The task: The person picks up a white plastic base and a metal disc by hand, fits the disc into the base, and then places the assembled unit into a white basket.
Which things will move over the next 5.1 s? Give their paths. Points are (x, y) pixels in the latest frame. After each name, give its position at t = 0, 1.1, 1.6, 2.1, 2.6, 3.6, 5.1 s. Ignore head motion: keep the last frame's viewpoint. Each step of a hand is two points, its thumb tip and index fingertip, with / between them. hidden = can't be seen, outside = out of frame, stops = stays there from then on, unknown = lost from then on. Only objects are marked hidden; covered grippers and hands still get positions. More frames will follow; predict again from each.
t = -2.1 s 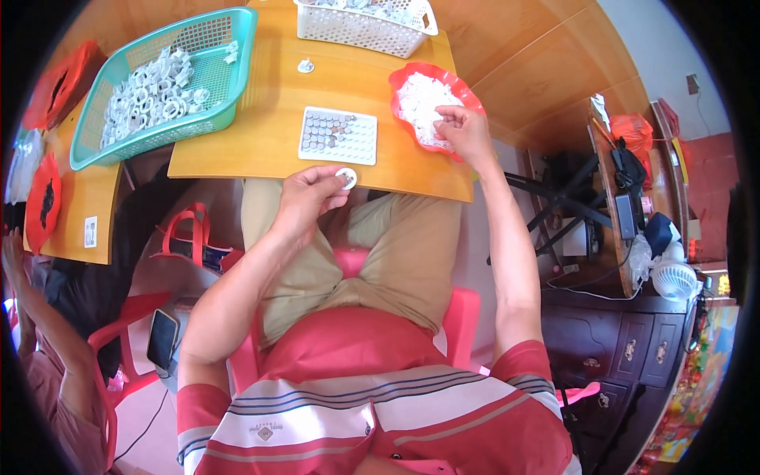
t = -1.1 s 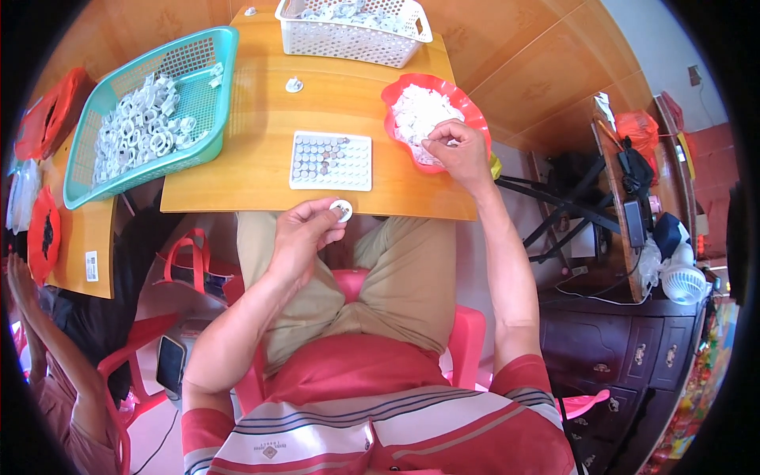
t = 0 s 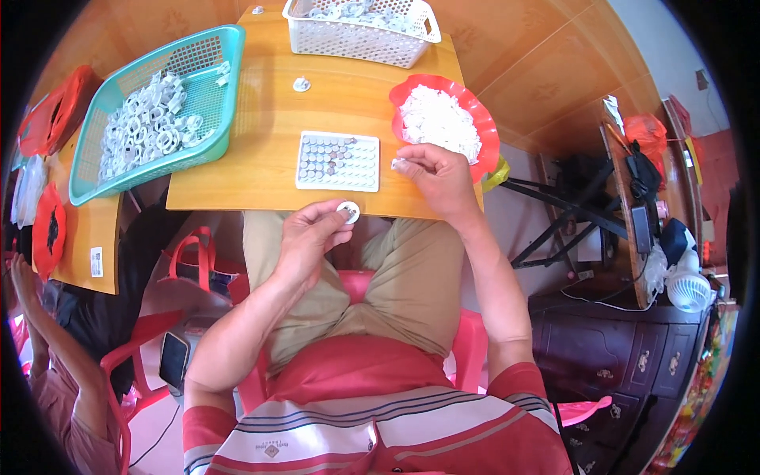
small white plastic piece: (398, 164) (357, 201) (356, 211) (354, 214) (356, 217) (352, 213) (357, 219)
right hand: (401, 165)/(401, 156) (363, 203)/(360, 198) (359, 210)/(357, 203) (359, 211)/(355, 206) (361, 214)/(359, 208) (359, 212)/(357, 202) (367, 219)/(366, 212)

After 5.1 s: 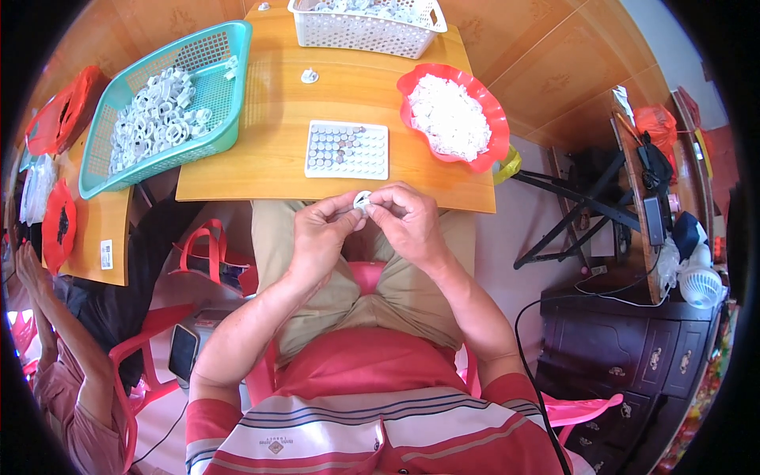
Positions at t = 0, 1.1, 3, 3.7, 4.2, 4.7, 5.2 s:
round white plastic base with metal disc: (362, 201) (364, 204) (376, 228) (378, 263) (370, 277) stops
pair of black sandals: hidden hidden (392, 168) (392, 168) (392, 168) (395, 170) (411, 185)
left hand: (358, 212)/(360, 193) (361, 212)/(363, 198) (371, 232)/(374, 218) (376, 266)/(376, 253) (367, 278)/(368, 270) (368, 278)/(372, 267) (366, 281)/(369, 274)
right hand: (376, 207)/(375, 200) (370, 205)/(372, 203) (491, 252)/(488, 247) (395, 205)/(394, 201) (381, 187)/(379, 179) (384, 185)/(382, 182) (407, 203)/(405, 199)

